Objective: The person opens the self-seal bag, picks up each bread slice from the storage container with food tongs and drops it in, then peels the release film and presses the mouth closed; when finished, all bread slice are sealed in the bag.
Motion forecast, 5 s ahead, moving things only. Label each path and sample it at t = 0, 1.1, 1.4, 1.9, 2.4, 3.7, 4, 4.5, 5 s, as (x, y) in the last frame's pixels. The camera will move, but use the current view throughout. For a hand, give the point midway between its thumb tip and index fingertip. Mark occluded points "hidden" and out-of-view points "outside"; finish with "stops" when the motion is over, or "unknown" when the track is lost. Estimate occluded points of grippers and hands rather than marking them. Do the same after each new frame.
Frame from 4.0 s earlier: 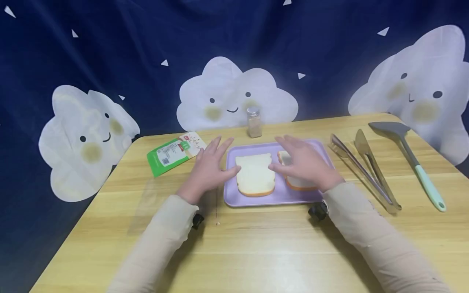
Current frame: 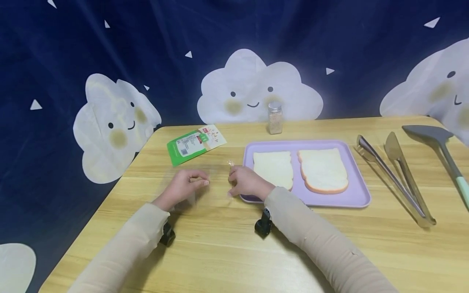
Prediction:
left hand: (207, 182) (207, 186) (204, 188) (200, 193) (197, 190) (193, 183) stops
right hand: (228, 191) (229, 192) (228, 191) (228, 192) (230, 193) (321, 151) (387, 158) (402, 173) (405, 170)

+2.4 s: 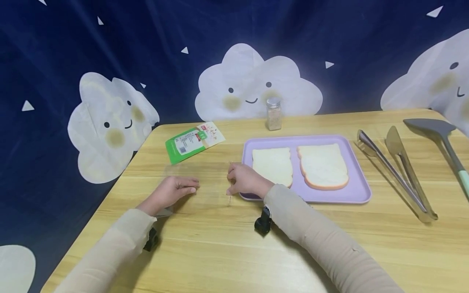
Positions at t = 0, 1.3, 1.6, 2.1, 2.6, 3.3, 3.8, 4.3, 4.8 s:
metal food tongs: (400, 174) (400, 174) (400, 174) (400, 172) (404, 172) (359, 184) (340, 192) (326, 191) (315, 187)
left hand: (195, 189) (192, 182) (191, 181) stops
right hand: (229, 191) (321, 148) (388, 154) (403, 169) (407, 166) (363, 181) (342, 188) (325, 188) (316, 186)

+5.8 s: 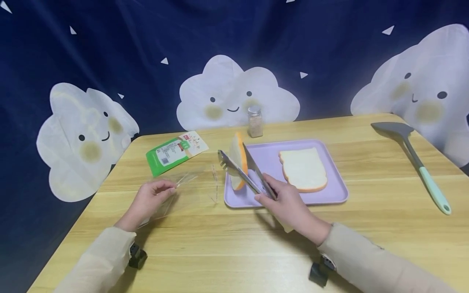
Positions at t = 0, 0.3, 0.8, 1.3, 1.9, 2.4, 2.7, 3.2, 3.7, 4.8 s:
clear self-seal plastic bag: (182, 191) (181, 191) (177, 187) (184, 180) (187, 189) stops
metal food tongs: (256, 185) (256, 186) (282, 178) (281, 188) (297, 185) (280, 201) (273, 208) (270, 208) (260, 203) (248, 201)
white bread slice: (237, 161) (235, 162) (252, 162) (249, 165) (256, 156) (236, 180) (230, 190) (226, 194) (217, 193) (206, 191)
left hand: (173, 189) (171, 187) (164, 179) (173, 180) (182, 184) (182, 182) (183, 182) (184, 183) (183, 181) (187, 185)
right hand: (259, 186) (258, 189) (282, 181) (283, 189) (294, 186) (281, 205) (274, 213) (271, 212) (260, 206) (249, 205)

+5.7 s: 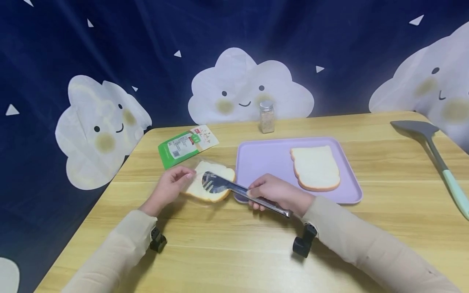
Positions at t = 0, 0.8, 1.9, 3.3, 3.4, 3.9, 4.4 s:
metal food tongs: (245, 193) (239, 192) (235, 191) (228, 191) (226, 191) (226, 190) (226, 186)
white bread slice: (210, 181) (206, 181) (203, 180) (197, 181) stops
right hand: (245, 198) (239, 198) (236, 198) (225, 195) (226, 195) (226, 193) (226, 190)

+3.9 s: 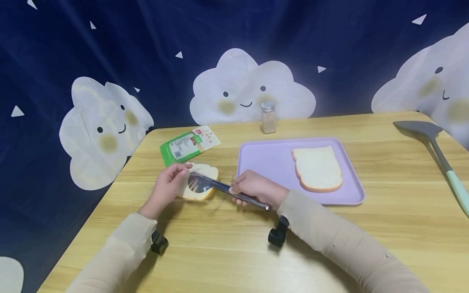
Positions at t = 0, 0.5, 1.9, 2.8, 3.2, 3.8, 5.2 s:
metal food tongs: (228, 190) (228, 187) (255, 191) (350, 175) (390, 176) (380, 178) (333, 162)
white bread slice: (317, 169) (317, 169) (317, 169) (317, 169) (317, 169) (317, 169) (296, 163)
left hand: (185, 172) (191, 174) (187, 172) (197, 177) stops
right hand: (228, 194) (228, 191) (257, 195) (353, 179) (393, 179) (378, 182) (333, 162)

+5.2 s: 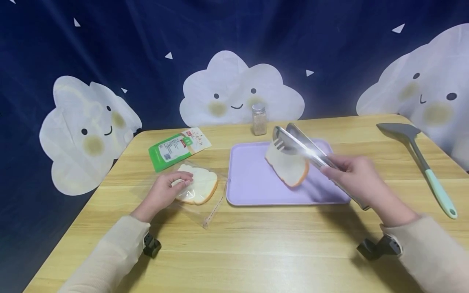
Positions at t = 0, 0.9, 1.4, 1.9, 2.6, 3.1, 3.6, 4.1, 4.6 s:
metal food tongs: (322, 162) (309, 178) (313, 173) (319, 169) (299, 196) (281, 201) (270, 199) (264, 209) (260, 197)
white bread slice: (287, 164) (283, 159) (283, 157) (287, 154) (256, 180) (244, 186) (235, 181) (232, 191) (227, 180)
right hand: (322, 162) (314, 180) (318, 177) (324, 172) (299, 197) (282, 204) (270, 204) (266, 214) (260, 201)

